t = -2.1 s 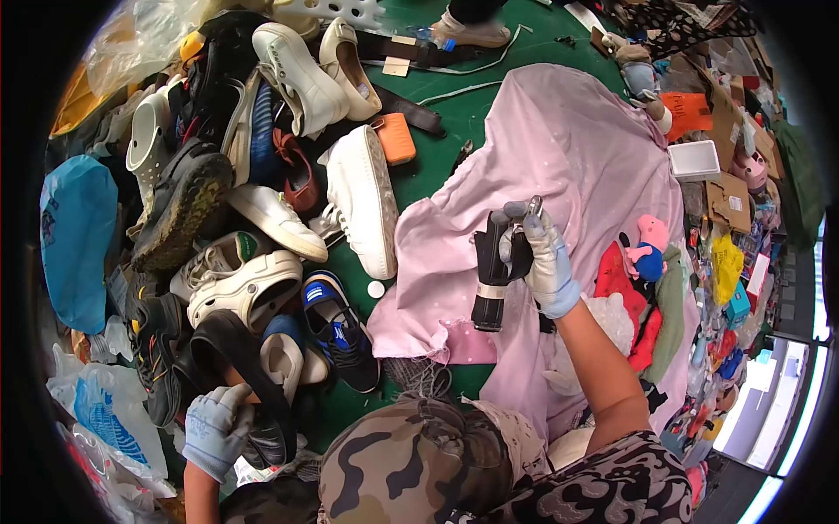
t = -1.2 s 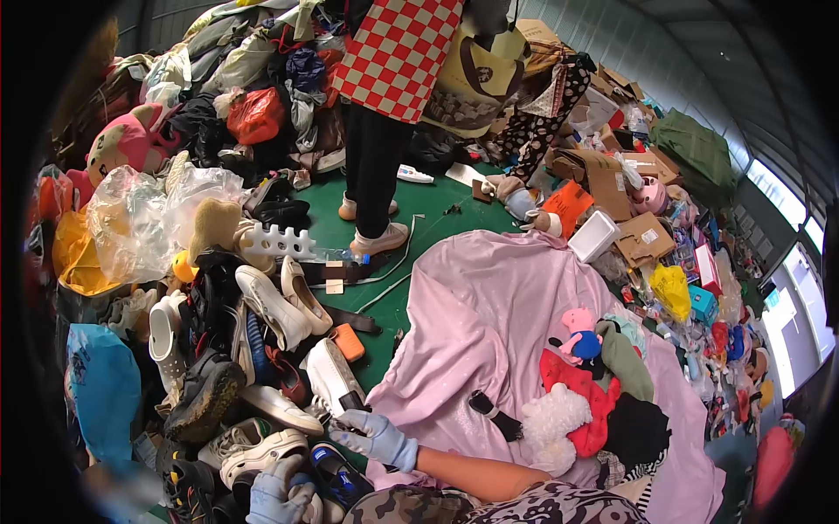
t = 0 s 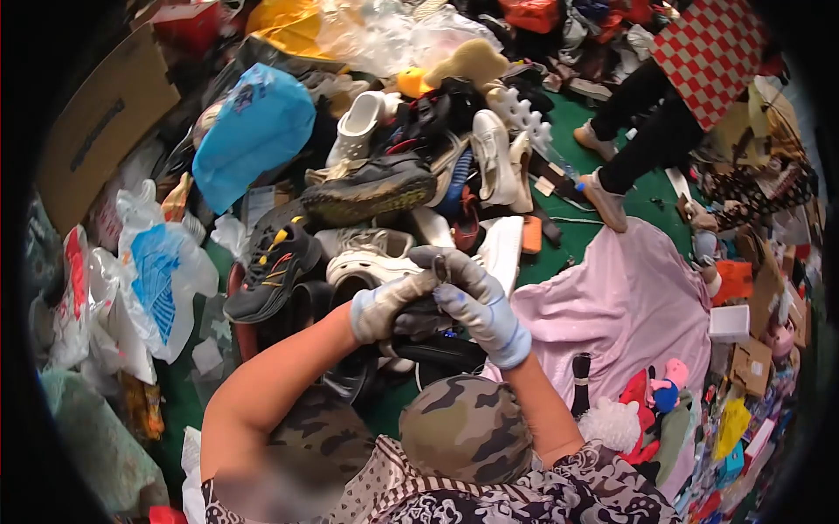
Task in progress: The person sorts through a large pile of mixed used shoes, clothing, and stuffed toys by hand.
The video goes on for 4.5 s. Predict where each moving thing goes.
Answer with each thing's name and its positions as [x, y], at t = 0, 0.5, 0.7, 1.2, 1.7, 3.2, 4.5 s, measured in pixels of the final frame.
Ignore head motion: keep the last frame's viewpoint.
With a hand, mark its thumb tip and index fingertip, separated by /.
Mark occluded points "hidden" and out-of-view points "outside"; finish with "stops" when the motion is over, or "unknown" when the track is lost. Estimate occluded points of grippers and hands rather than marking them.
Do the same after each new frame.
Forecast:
black strap bundle with beige band: [422, 318] [427, 340] [438, 313] [446, 340] [466, 300] [434, 335] [468, 318]
left hand: [433, 260]/[425, 311] [451, 287]/[450, 318] [453, 273]/[477, 301] [473, 316]/[479, 326] [475, 312]/[485, 292] [457, 302]/[466, 317] [476, 297]/[486, 318]
right hand: [439, 287]/[424, 255] [456, 292]/[441, 272] [471, 262]/[465, 247] [507, 257]/[506, 246] [527, 270]/[520, 254] [483, 316]/[473, 289] [512, 308]/[513, 290]

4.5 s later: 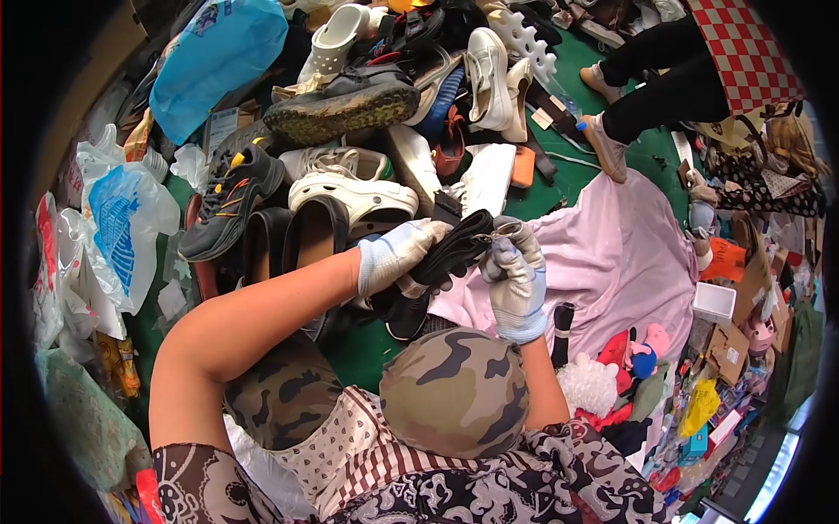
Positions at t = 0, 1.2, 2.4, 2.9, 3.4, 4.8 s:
black strap bundle with beige band: [443, 259] [607, 328] [620, 353] stops
black strap bundle with beige band: [561, 334] [561, 334] [533, 267] [536, 250] [524, 234] [424, 294]
left hand: [456, 232]/[465, 259] [423, 241]/[425, 230] [491, 318]/[497, 255] [468, 293]/[479, 249] [450, 260]/[465, 219] [478, 248]/[480, 262]
right hand: [498, 250]/[501, 227] [649, 323]/[645, 321] [527, 266]/[520, 255] [588, 254]/[637, 231] [591, 263]/[583, 221] [488, 234]/[460, 201]

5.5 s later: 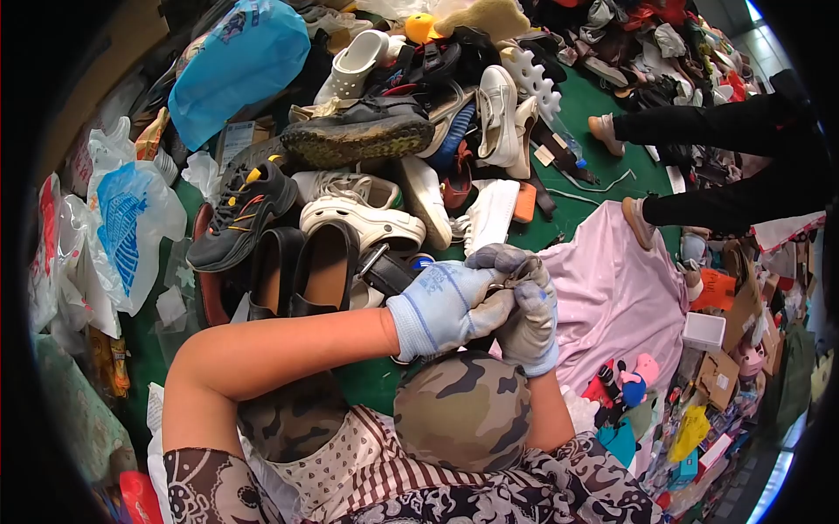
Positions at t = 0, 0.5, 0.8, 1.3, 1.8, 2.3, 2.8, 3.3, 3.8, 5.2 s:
black strap bundle with beige band: [400, 279] [396, 279] [394, 283] [387, 290] [394, 294] [394, 291] [590, 322] [599, 372] [599, 344] [599, 344]
left hand: [503, 306]/[505, 297] [500, 303]/[500, 294] [503, 302]/[506, 285] [501, 309]/[506, 284] [500, 301]/[499, 287] [499, 296]/[496, 284] [471, 270]/[471, 249] [456, 261]/[456, 249] [451, 264]/[450, 253] [448, 274]/[444, 271]
right hand: [520, 287]/[501, 261] [520, 285]/[500, 249] [522, 285]/[502, 248] [526, 298]/[499, 254] [515, 287]/[494, 252] [514, 283]/[494, 250] [632, 325]/[630, 322] [630, 367]/[627, 364] [614, 347]/[624, 340] [604, 245]/[603, 235]

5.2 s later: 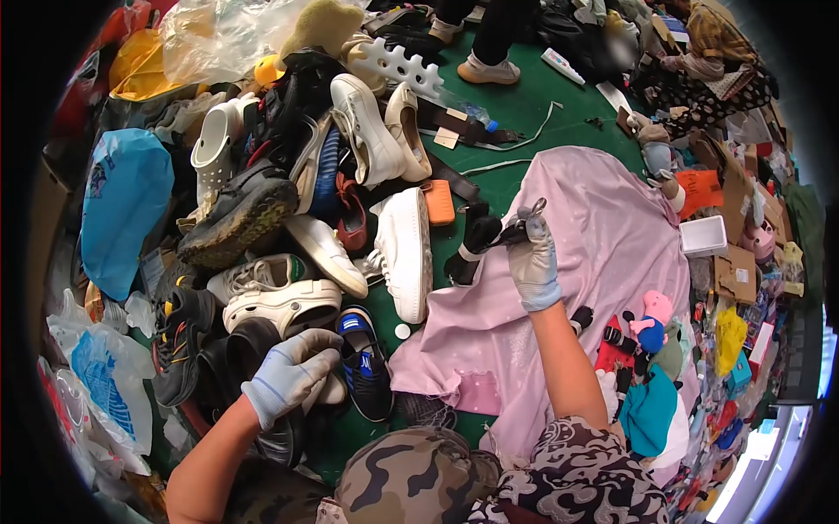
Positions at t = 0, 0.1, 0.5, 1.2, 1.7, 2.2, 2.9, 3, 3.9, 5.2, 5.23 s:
black strap bundle with metal clip: [475, 245] [476, 257] [497, 282] [500, 285] [621, 307] hidden hidden hidden hidden hidden hidden
left hand: [334, 356]/[338, 347] [337, 359]/[342, 350] [336, 358]/[341, 349] [342, 357]/[347, 346] [326, 379]/[339, 363] [114, 395]/[114, 376] [215, 466]/[212, 459] [207, 471]/[209, 464] unknown
right hand: [531, 223]/[526, 211] [541, 222]/[530, 212] [565, 244]/[553, 236] [572, 251]/[560, 238] [645, 294]/[642, 290] [431, 246]/[427, 230] [240, 393]/[222, 396] [251, 393]/[230, 394] [195, 352]/[188, 349] unknown

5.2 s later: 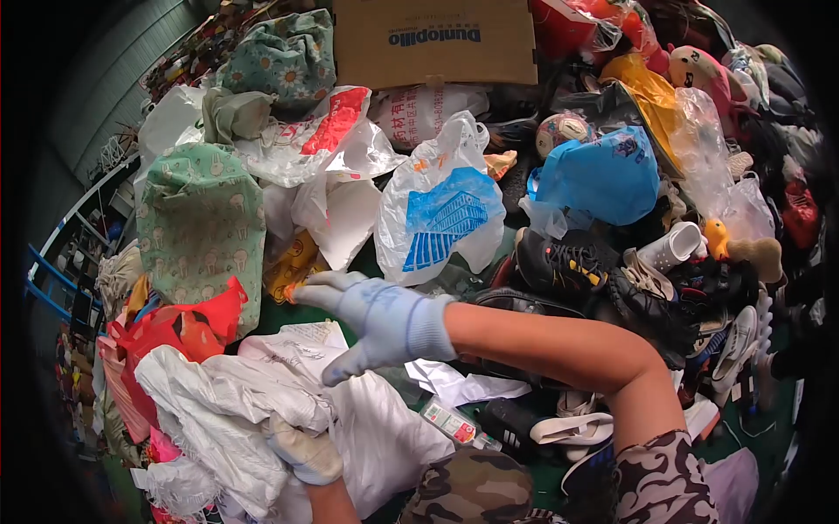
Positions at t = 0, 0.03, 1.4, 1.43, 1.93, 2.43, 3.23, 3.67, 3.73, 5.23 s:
pair of black leather loafers: [518, 327] [518, 327] [518, 327] [518, 327] [518, 327] [518, 327] [519, 343] [426, 329] [351, 334] hidden
white woven sack: [295, 426] [284, 421] [383, 290] [378, 287] [335, 261] [364, 311] [331, 316] [285, 325] [277, 326] [333, 292]
left hand: [272, 402]/[279, 380] [295, 400]/[303, 378] [334, 388]/[330, 382] [324, 380]/[322, 374] [262, 317]/[272, 309] [309, 361]/[275, 341] [215, 375]/[230, 360] [148, 331]/[161, 312] [146, 340]/[157, 321] [476, 362]/[482, 344]
right hand: [335, 376]/[304, 288] [306, 393]/[265, 305] [475, 373]/[481, 349] [463, 377]/[468, 353] [382, 366]/[387, 350] [508, 457]/[491, 439] [552, 345]/[552, 336] [476, 299]/[451, 305] [369, 300]/[362, 301] [638, 428]/[646, 404]

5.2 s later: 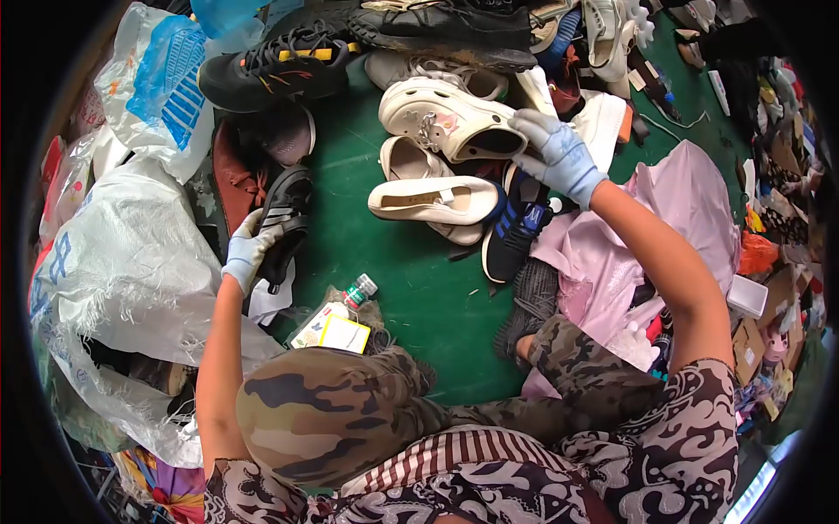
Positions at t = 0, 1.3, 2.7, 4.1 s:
cream clog with charms: [450, 121] [359, 248] stops
reddish-brown lace-up shoe: [239, 177] [230, 210] [231, 217] [226, 188]
black strappy sandal: [285, 223] [310, 272] stops
dark gray sneaker with orange accents: [275, 72] [275, 72] [275, 72] [348, 131]
black hiking shoe with muddy sole: [443, 29] [443, 29] [485, 110] [445, 50]
left hand: [277, 233]/[270, 208] [238, 233]/[233, 225] [225, 241]/[236, 231] [426, 153]/[405, 128]
right hand: [522, 166]/[510, 131] [338, 138]/[333, 96] [517, 150]/[524, 94] [558, 116]/[563, 93]

